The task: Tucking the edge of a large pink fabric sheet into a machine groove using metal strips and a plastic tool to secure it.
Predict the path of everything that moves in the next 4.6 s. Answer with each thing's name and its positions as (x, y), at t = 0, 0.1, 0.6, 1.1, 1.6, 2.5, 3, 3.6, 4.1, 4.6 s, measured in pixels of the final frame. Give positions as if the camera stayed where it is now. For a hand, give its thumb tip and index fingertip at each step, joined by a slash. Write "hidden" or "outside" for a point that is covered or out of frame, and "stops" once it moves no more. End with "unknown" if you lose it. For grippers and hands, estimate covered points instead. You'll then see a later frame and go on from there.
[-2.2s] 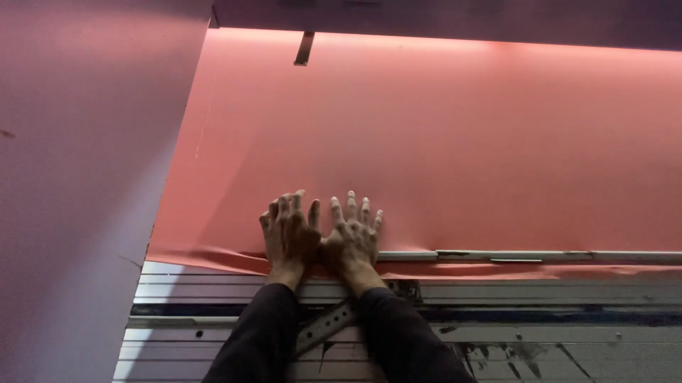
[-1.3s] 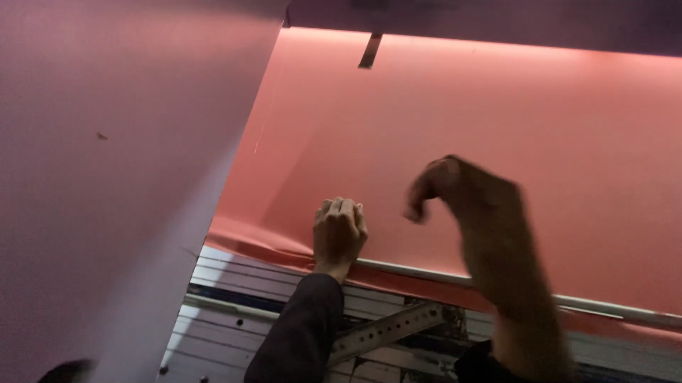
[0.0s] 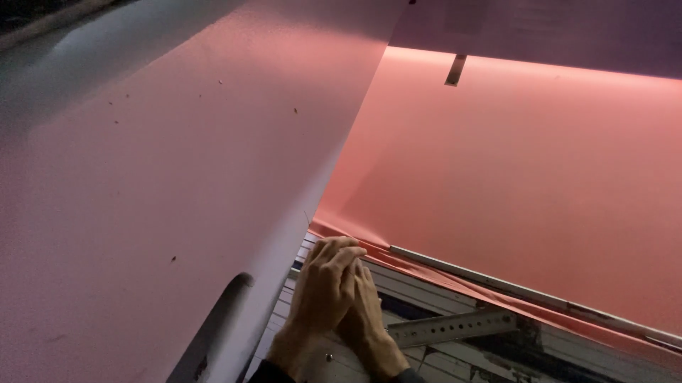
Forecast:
large pink fabric sheet: (511, 186) (511, 186) (511, 186) (508, 189) (514, 193) (499, 199) (507, 198) (516, 197) (509, 199) (493, 211)
short silver metal strip: (325, 287) (324, 291) (368, 222) (354, 220) (355, 215) (355, 215) (355, 215) (355, 215) (355, 215) (349, 227)
left hand: (354, 263)/(363, 252) (352, 260)/(362, 249) (328, 256)/(336, 240) (331, 246)/(331, 234) (328, 235)/(323, 225) (320, 224)/(327, 219) (327, 229)/(329, 222) (327, 227)/(325, 219) (320, 225)/(325, 220) (320, 227)/(306, 238)
right hand: (326, 290)/(331, 261) (329, 290)/(327, 270) (363, 225)/(360, 225) (336, 238)/(339, 230) (334, 240)/(335, 236) (337, 238)/(337, 232) (335, 239)/(337, 234) (332, 241)/(335, 235) (334, 234)/(335, 229) (341, 232)/(338, 223)

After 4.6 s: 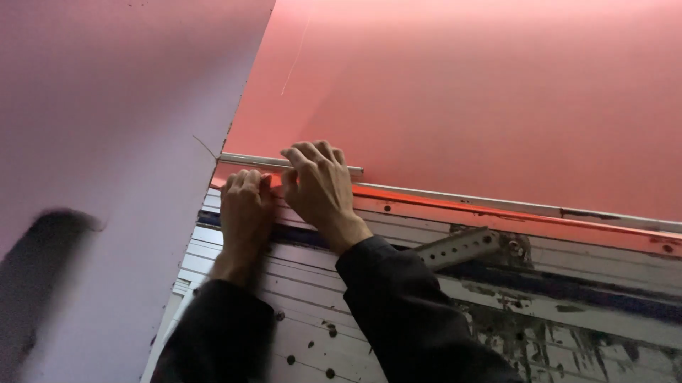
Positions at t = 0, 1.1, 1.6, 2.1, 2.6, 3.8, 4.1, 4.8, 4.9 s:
large pink fabric sheet: (458, 112) (466, 77) (441, 64) outside stops
short silver metal strip: (291, 165) (284, 176) (295, 189) (293, 188) (291, 191) (300, 193) (304, 196) (290, 179) (290, 179)
left hand: (270, 178)/(258, 193) (273, 184)/(266, 184) (276, 198)/(269, 178) (273, 201)/(271, 184) (301, 135)/(307, 125) (317, 145)/(309, 142) (316, 155)/(310, 149) (343, 217)/(345, 199) (332, 244)/(328, 212)
right hand: (290, 177)/(287, 167) (284, 188)/(274, 179) (278, 144)/(288, 163) (294, 166)/(314, 142) (310, 170)/(316, 141) (314, 154)/(324, 142) (322, 177)/(328, 158) (362, 238)/(371, 202) (367, 263)/(382, 213)

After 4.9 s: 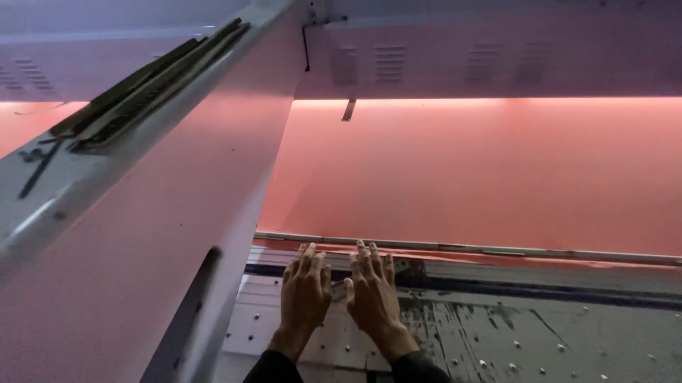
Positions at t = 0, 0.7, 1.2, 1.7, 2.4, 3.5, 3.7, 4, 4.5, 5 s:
large pink fabric sheet: (474, 179) (474, 179) (474, 179) (474, 179) (474, 179) (293, 239) (362, 239) (406, 239) (476, 250) (576, 241)
left hand: (327, 270)/(323, 253) outside unknown
right hand: (347, 281)/(353, 252) outside unknown

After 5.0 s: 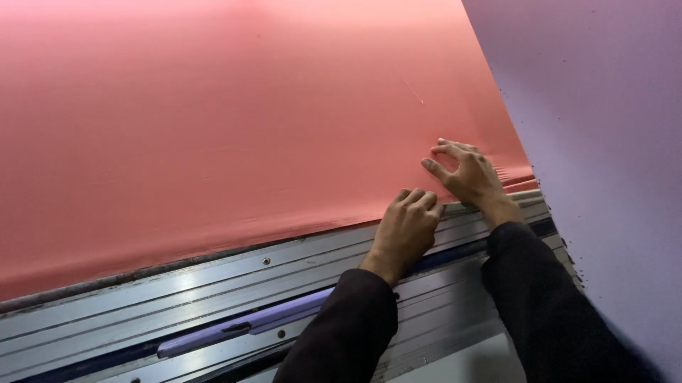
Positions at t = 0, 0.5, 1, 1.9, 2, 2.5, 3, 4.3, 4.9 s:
large pink fabric sheet: (250, 122) (318, 109) (330, 110) (332, 125) (329, 121) (333, 93) (328, 92) (334, 73) (334, 73)
short silver metal strip: (496, 201) (523, 169) (489, 140) (505, 169) (506, 170) (512, 165) (512, 164) (513, 151) (516, 144)
left hand: (432, 212)/(432, 218) (458, 180)/(459, 182) (460, 163)/(450, 170) (467, 200)/(463, 206) (464, 201)/(461, 207) (464, 201)/(464, 205) (466, 201)/(464, 204) (492, 125)/(467, 113) (472, 142)/(462, 124)
right hand: (425, 163)/(433, 153) (523, 191)/(511, 169) (475, 148)/(471, 139) (464, 137)/(476, 154) (467, 139)/(484, 150) (478, 129)/(499, 127) (478, 130)/(500, 128) (482, 136)/(495, 123) (487, 116)/(477, 125)

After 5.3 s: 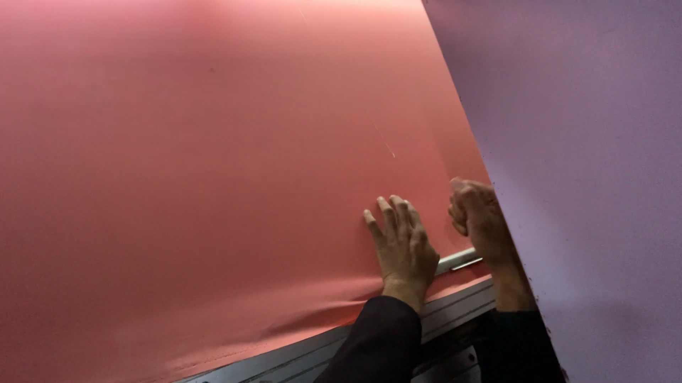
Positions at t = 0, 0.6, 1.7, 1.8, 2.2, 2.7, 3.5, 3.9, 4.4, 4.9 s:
large pink fabric sheet: (229, 176) (229, 176) (62, 197) (58, 200) (35, 201) (60, 183) (104, 166) (113, 166) (162, 169) (160, 171)
short silver metal strip: (448, 264) (449, 260) (474, 308) (474, 308) (474, 308) (474, 308) (474, 308) (474, 308) (462, 280) (447, 251)
purple plastic strip: outside outside outside outside outside outside (287, 277) (264, 287) stops
left hand: (415, 237)/(404, 207) (422, 235)/(412, 211) (222, 380)/(226, 351) outside/(220, 358) outside/(155, 378) (142, 346)/(136, 354) (190, 344)/(157, 340) (245, 336)/(259, 314) (378, 295)/(376, 298) (386, 290)/(383, 296)
right hand: (452, 181)/(470, 215) (447, 206)/(456, 221) outside/(249, 344) outside outside outside (274, 299)/(268, 277) (385, 268)/(370, 246) (460, 279)/(446, 260) (436, 238)/(436, 231)

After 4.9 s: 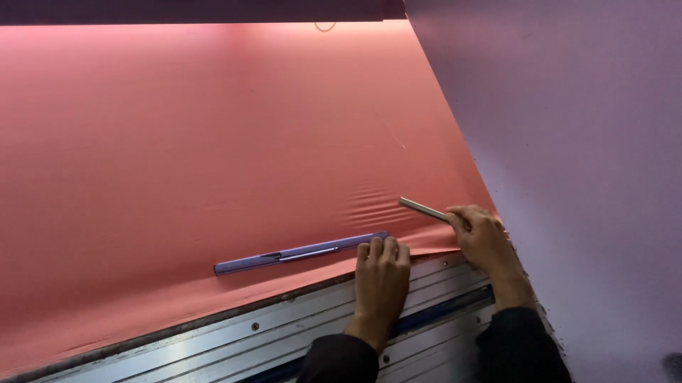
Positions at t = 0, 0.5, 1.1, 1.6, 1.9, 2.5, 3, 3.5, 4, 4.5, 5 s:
large pink fabric sheet: (229, 165) (262, 181) (273, 191) (276, 194) (278, 189) (275, 193) (280, 195) (280, 187) (287, 175) stops
short silver metal strip: (450, 218) (426, 218) (403, 216) (431, 231) (449, 233) (446, 246) (452, 245) (457, 238) (461, 227) (446, 225) (444, 233)
left hand: (402, 252)/(399, 258) (417, 258)/(414, 272) (414, 264)/(415, 272) (416, 267)/(416, 271) (415, 268)/(415, 271) (418, 271)/(419, 276) (421, 273)/(420, 275) (424, 273)/(423, 277) (462, 204)/(434, 182) (435, 211)/(433, 182) (431, 221)/(425, 198)
right hand: (445, 214)/(445, 209) (425, 221)/(411, 209) (411, 218)/(399, 211) (445, 238)/(431, 229) (439, 198)/(446, 223) (401, 213)/(421, 194) (408, 205)/(443, 187) (417, 198)/(448, 183) (452, 206)/(457, 180) (461, 195)/(453, 180) (475, 187)/(477, 181)

